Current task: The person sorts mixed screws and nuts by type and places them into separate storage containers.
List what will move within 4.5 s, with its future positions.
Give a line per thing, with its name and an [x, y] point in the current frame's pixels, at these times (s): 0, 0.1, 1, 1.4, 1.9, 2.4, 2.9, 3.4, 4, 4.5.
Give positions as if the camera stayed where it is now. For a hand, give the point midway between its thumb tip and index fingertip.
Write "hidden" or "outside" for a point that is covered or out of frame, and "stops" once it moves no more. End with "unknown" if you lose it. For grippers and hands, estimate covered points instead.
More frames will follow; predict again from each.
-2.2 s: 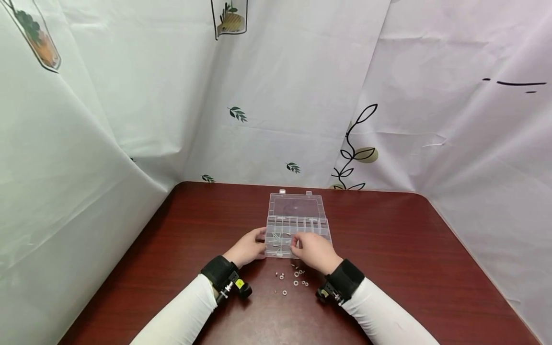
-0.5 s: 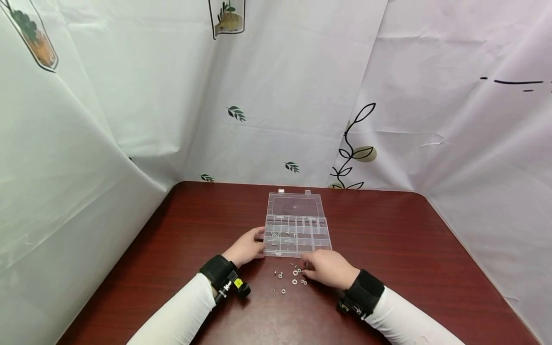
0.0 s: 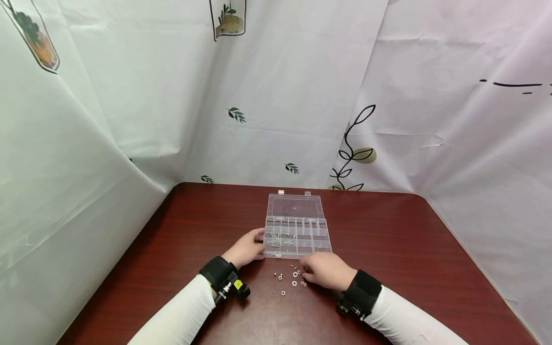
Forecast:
small metal screw: [303, 272] [303, 272] [292, 240] [288, 243] hidden hidden hidden hidden hidden hidden
small metal screw: [296, 268] [296, 268] [296, 268] [296, 268] [296, 268] [296, 268] [296, 268] [294, 267] [295, 264] [289, 241]
right hand: [308, 278] [308, 278] [295, 248] [289, 249] [291, 251] [299, 267] [298, 271] [298, 272] [299, 268] [292, 246]

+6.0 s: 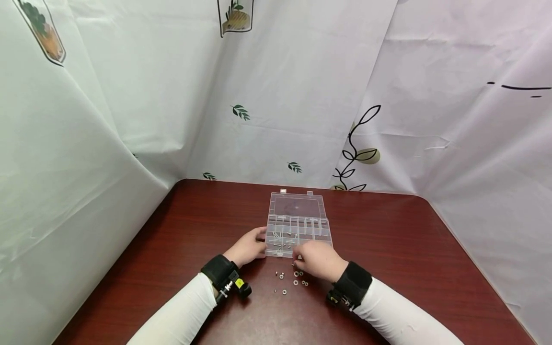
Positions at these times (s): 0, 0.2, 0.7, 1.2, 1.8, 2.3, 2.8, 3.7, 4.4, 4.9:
small metal screw: [293, 265] [293, 265] [292, 264] [291, 263] [294, 243] [294, 244] hidden hidden hidden hidden
thin metal screw: [275, 290] [275, 290] [275, 290] [275, 290] [275, 290] [275, 290] [275, 290] [274, 289] [274, 289] [278, 265]
right hand: [297, 266] [297, 270] [296, 270] [297, 269] [297, 250] [297, 249] [290, 255] [277, 295] [277, 293] [282, 269]

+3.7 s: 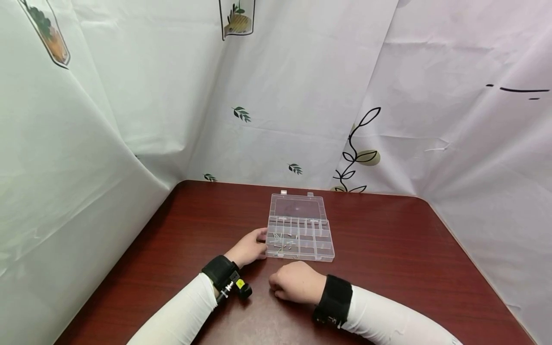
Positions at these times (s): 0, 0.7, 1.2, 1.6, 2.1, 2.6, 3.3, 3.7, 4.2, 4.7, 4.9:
thin metal screw: [274, 290] [274, 290] [279, 265] [290, 246] [291, 245] hidden hidden hidden hidden hidden hidden
small silver nut: [277, 274] [277, 274] [277, 274] [277, 274] [277, 274] [277, 274] [277, 274] [276, 273] [296, 240] [309, 234] [309, 234]
right hand: [278, 296] [278, 294] [283, 270] [291, 252] [293, 252] [286, 258] [279, 280] [282, 277] [299, 246] [311, 239] [312, 239]

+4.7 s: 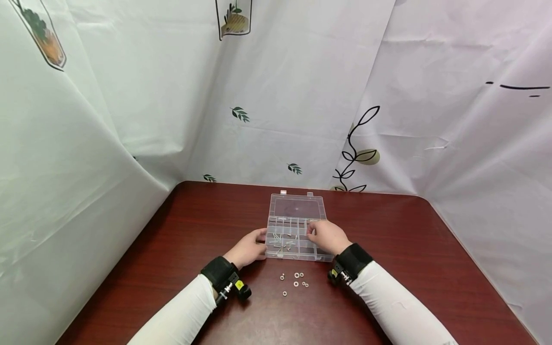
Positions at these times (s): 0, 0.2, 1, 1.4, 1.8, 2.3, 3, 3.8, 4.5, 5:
silver nut: [306, 285] [306, 285] [306, 285] [306, 285] [306, 285] [306, 286] [308, 255] [312, 233] [311, 239] [311, 239]
right hand: [311, 239] [311, 239] [314, 240] [309, 264] [311, 290] [311, 290] [312, 262] [314, 238] [314, 237] [311, 252]

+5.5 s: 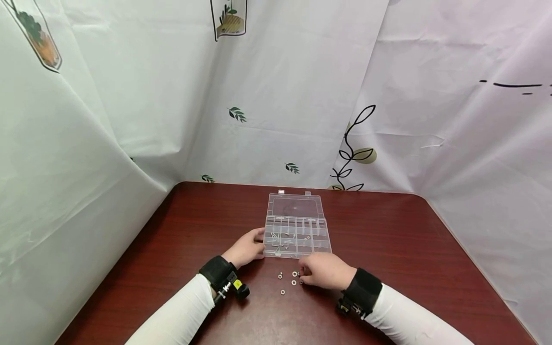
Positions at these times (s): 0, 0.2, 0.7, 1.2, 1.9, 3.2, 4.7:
small silver nut: [301, 282] [301, 282] [301, 282] [302, 270] [308, 233] [309, 233] hidden
right hand: [306, 282] [306, 284] [305, 287] [306, 273] [311, 239] [311, 240] [284, 280]

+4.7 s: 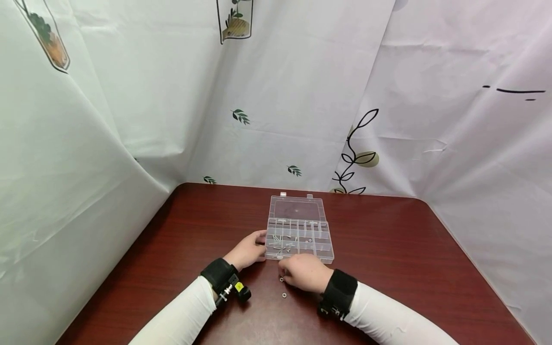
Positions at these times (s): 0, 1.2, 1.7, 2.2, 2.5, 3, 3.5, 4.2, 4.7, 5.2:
tiny silver nut: [282, 276] [294, 255] [313, 235] [312, 235] [312, 235] hidden hidden hidden hidden hidden
silver nut: [301, 276] [301, 276] [301, 276] [301, 276] [301, 276] [301, 276] [301, 276] [301, 275] [303, 271] [309, 246]
right hand: [286, 282] [297, 261] [315, 241] [315, 241] [315, 242] [312, 249] [303, 278] [306, 280] [308, 276] [312, 252]

